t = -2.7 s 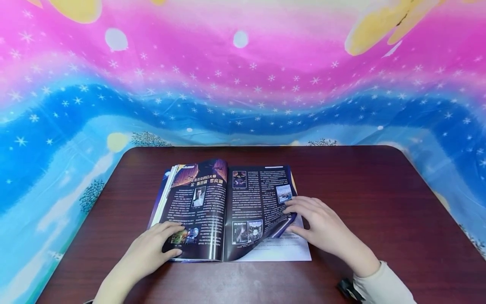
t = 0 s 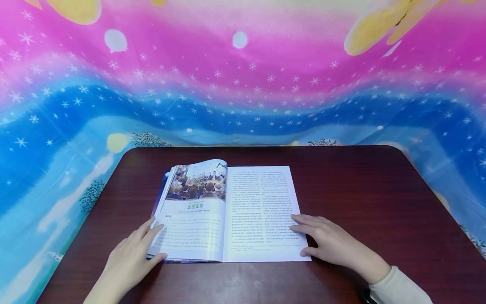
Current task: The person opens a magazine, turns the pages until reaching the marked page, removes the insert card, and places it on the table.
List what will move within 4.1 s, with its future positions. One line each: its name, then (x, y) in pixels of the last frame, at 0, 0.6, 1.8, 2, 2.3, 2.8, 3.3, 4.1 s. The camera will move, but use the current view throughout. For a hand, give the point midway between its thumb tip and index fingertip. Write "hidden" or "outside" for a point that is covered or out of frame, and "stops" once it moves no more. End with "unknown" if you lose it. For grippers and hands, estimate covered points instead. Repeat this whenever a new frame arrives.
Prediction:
left hand: (167, 242) (177, 242) (240, 217) (228, 215) (191, 222) (164, 236) (166, 237) (182, 242)
right hand: (300, 243) (297, 238) (243, 207) (248, 200) (271, 214) (290, 236) (296, 243) (266, 206)

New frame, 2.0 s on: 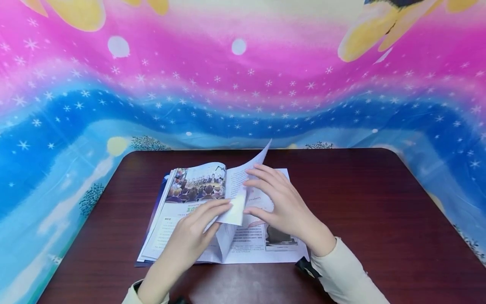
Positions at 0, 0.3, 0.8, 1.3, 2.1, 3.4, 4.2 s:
pink and white insert card: (256, 203) (256, 203) (256, 203) (256, 203) (254, 203) (263, 204) (324, 210)
left hand: (227, 215) (191, 223) (163, 237) (165, 238) (181, 244) (180, 244) unknown
right hand: (247, 200) (269, 214) (289, 236) (294, 243) (264, 207) (265, 185) (328, 190)

